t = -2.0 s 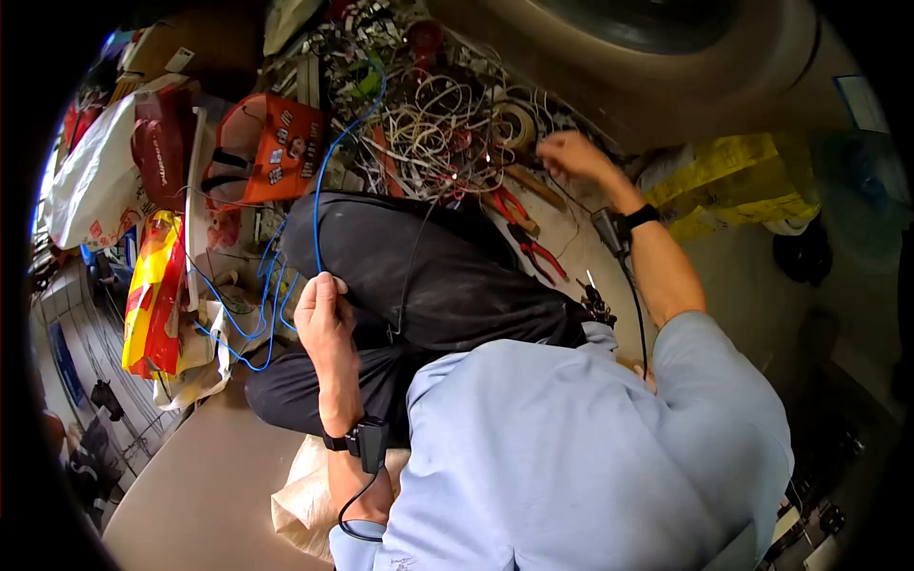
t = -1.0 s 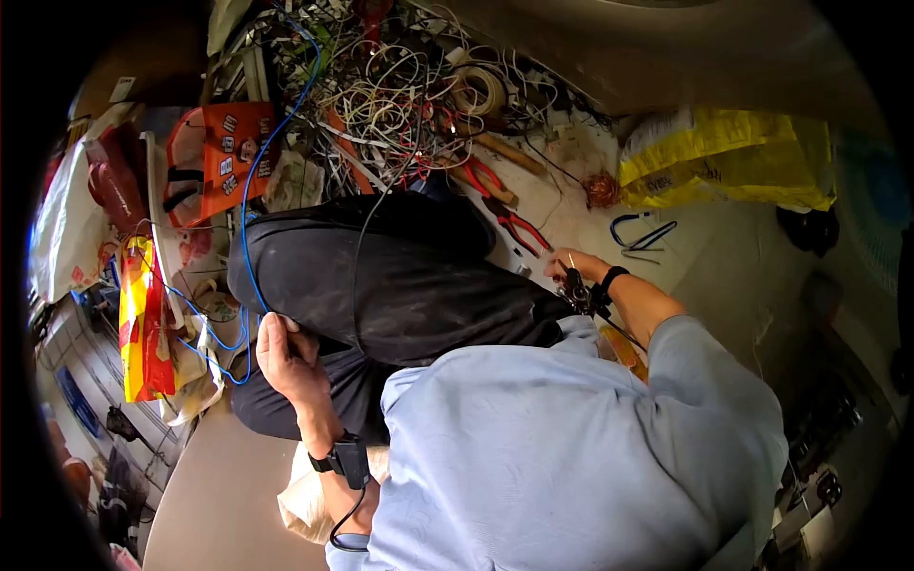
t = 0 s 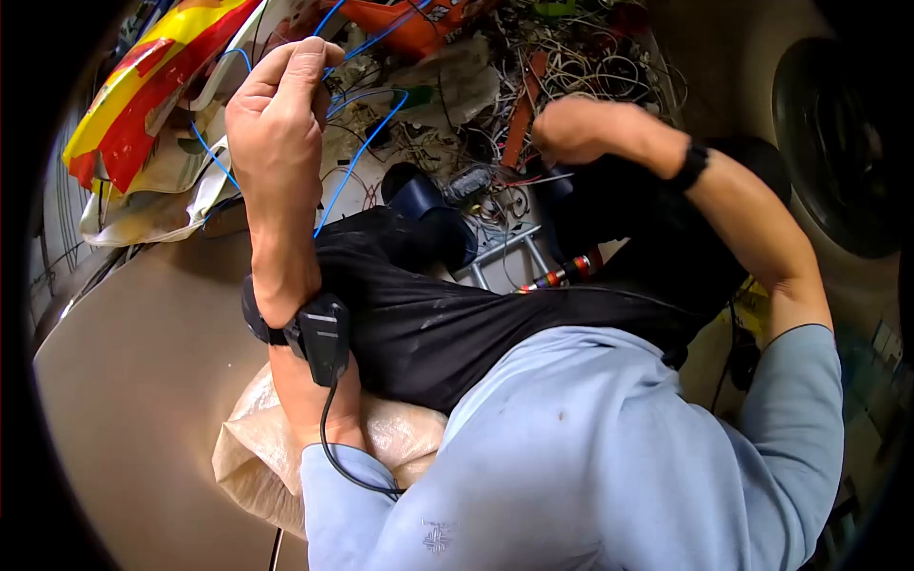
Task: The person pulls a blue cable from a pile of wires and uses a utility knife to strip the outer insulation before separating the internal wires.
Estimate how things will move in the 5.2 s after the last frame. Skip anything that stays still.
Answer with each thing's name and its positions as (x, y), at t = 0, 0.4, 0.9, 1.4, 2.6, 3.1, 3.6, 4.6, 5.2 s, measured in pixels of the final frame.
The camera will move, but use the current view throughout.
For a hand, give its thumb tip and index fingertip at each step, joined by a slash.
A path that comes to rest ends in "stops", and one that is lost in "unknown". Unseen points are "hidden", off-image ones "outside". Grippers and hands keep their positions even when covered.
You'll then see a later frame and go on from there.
blue cable: (320, 31) (331, 30) (342, 31) (356, 27) (502, 56) (620, 153) (507, 260) (621, 163) (587, 237)
silver utility knife: hidden hidden hidden hidden (508, 130) (703, 106) (641, 160) (644, 150) (663, 148)
left hand: (313, 34)/(341, 47) (323, 37)/(343, 49) (338, 38)/(352, 52) (351, 30)/(364, 32) (507, 60)/(530, 64) (619, 155)/(598, 145) (612, 159)/(593, 161) (619, 162)/(605, 164) (582, 243)/(571, 244)
right hand: (549, 154)/(552, 148) (532, 204)/(535, 203) (499, 121)/(503, 92) (509, 131)/(508, 128) (542, 145)/(554, 134) (713, 137)/(706, 114) (648, 175)/(659, 175) (648, 162)/(659, 131) (667, 161)/(676, 133)

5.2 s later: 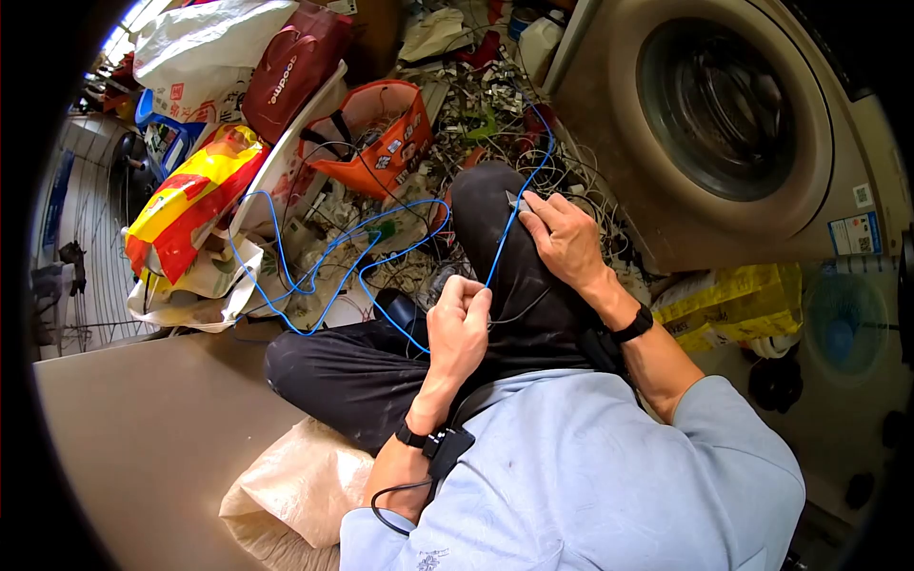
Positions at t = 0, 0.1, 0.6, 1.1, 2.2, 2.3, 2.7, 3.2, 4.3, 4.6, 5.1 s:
blue cable: (488, 283) (483, 293) (461, 335) (503, 240) (474, 313) (474, 313) (481, 280) (496, 238) (497, 240) (489, 250) (498, 235)
left hand: (484, 286)/(481, 292) (479, 297)/(475, 303) (457, 341)/(458, 348) (499, 245)/(502, 257) (471, 322)/(473, 332) (471, 322)/(473, 334) (484, 294)/(484, 306) (494, 245)/(493, 249) (491, 246)/(494, 250) (483, 259)/(486, 264) (494, 243)/(498, 249)

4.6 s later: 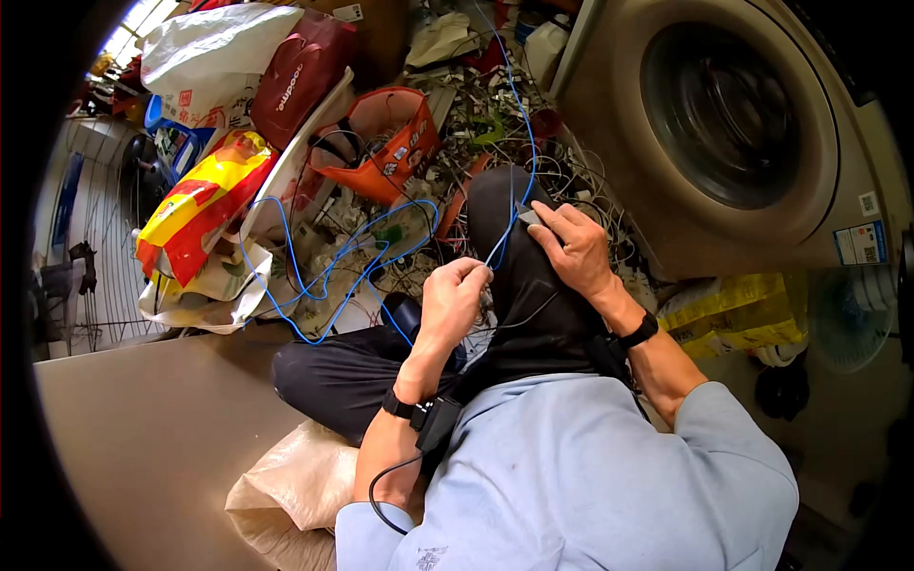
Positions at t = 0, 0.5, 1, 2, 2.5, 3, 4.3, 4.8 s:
blue cable: (490, 260) (499, 246) (498, 242) (501, 250) (489, 318) (497, 294) (512, 259) (516, 252)
silver utility knife: (528, 216) (524, 221) (521, 217) (525, 216) (542, 210) (547, 211) (543, 195) (526, 252)
left hand: (484, 269)/(487, 274) (494, 254)/(499, 259) (494, 248)/(496, 251) (498, 256)/(502, 261) (482, 330)/(481, 329) (501, 323)/(492, 299) (510, 267)/(507, 274) (511, 252)/(504, 258)
right hand: (534, 225)/(536, 201) (531, 230)/(531, 208) (530, 225)/(532, 204) (533, 223)/(536, 198) (547, 219)/(552, 195) (550, 220)/(557, 196) (526, 203)/(530, 211) (533, 261)/(533, 232)

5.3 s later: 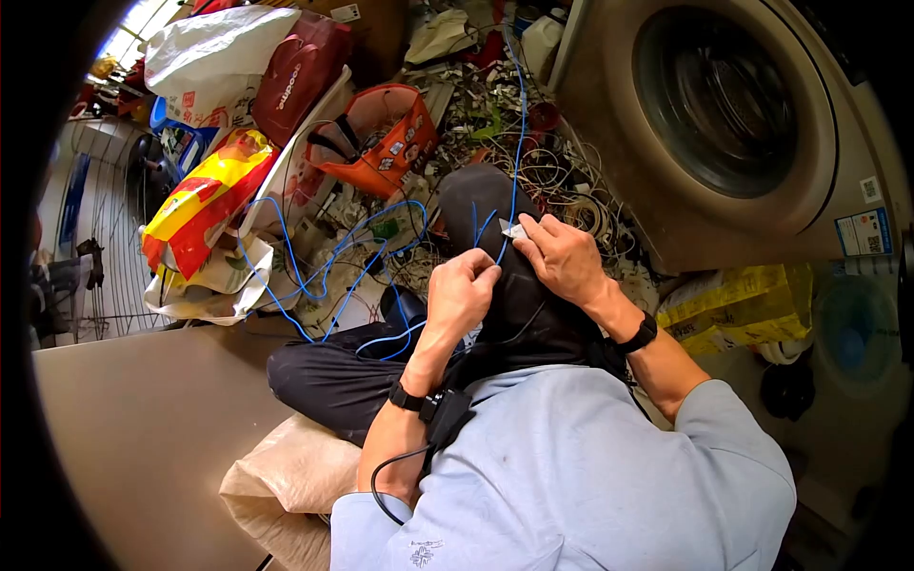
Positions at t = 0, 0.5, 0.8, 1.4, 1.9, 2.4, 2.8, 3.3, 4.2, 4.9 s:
blue cable: (500, 260) (497, 292) (507, 260) (496, 279) (511, 243) (499, 280) (486, 338) (509, 263) (507, 247) (505, 274)
left hand: (497, 266)/(491, 266) (494, 299)/(488, 297) (508, 263)/(500, 267) (492, 289)/(489, 287) (498, 257)/(500, 253) (485, 297)/(491, 290) (473, 354)/(478, 343) (513, 271)/(514, 281) (508, 253)/(507, 267) (506, 282)/(506, 294)

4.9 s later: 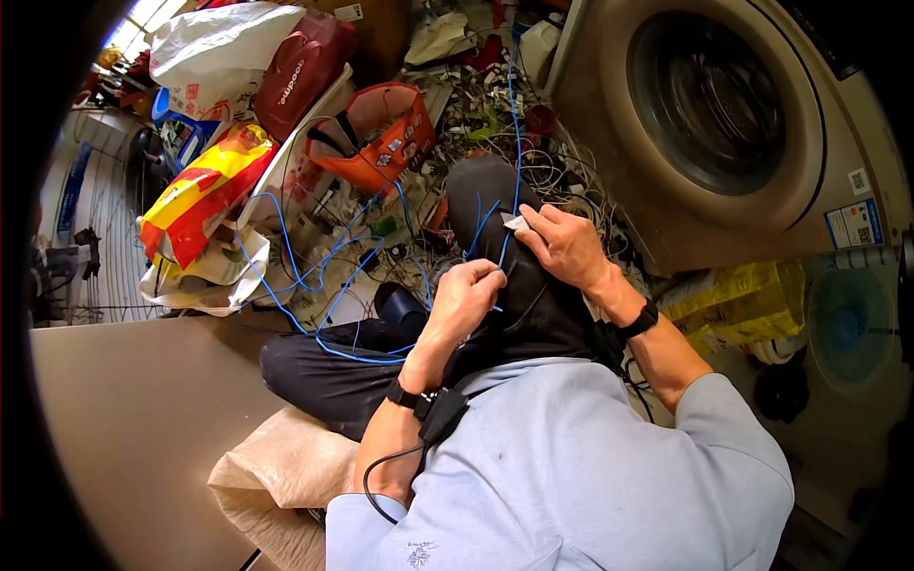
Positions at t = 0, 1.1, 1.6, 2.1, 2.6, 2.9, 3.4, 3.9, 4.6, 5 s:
blue cable: (500, 264) (510, 235) (502, 253) (489, 305) (476, 334) (505, 275) (505, 253) (504, 249) (500, 245) (492, 266)
left hand: (501, 272)/(501, 285) (510, 242)/(509, 256) (503, 261)/(504, 273) (489, 315)/(486, 321) (475, 349)/(471, 347) (501, 264)/(506, 273) (501, 259)/(495, 260) (498, 251)/(496, 250) (496, 248)/(493, 248) (492, 272)/(490, 270)

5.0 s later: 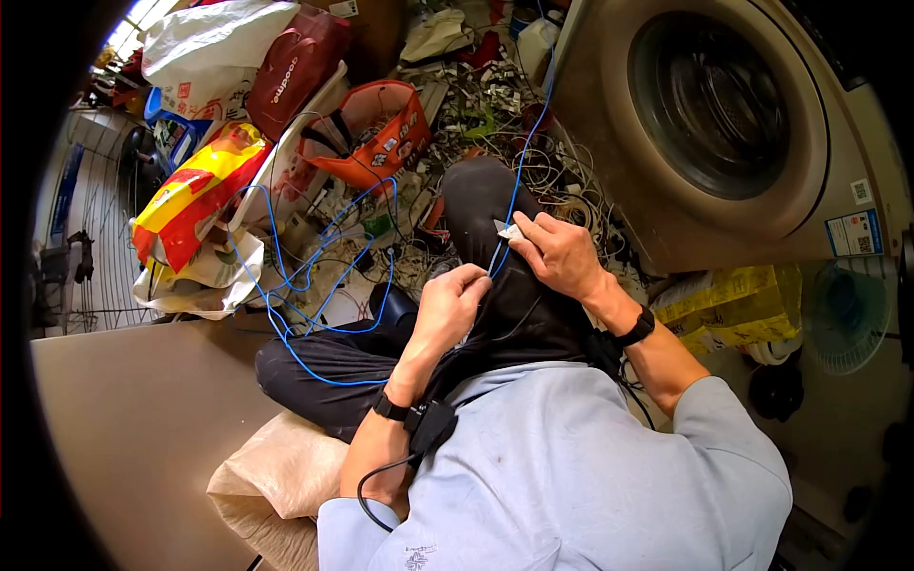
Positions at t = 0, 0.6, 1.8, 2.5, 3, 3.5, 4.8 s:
blue cable: (490, 271) (481, 305) (444, 375) (491, 266) (496, 243) (480, 288) (485, 260)
silver utility knife: (510, 231) (505, 242) (511, 227) (532, 213) (513, 223) (519, 212) (511, 218)
left hand: (490, 278)/(487, 276) (480, 316)/(478, 314) (438, 389)/(439, 380) (484, 268)/(484, 272) (490, 242)/(487, 244) (475, 291)/(474, 294) (478, 262)/(478, 263)
right hand: (514, 238)/(517, 217) (512, 249)/(516, 221) (512, 235)/(524, 216) (532, 221)/(542, 208) (518, 229)/(523, 217) (521, 226)/(526, 201) (513, 229)/(516, 203)

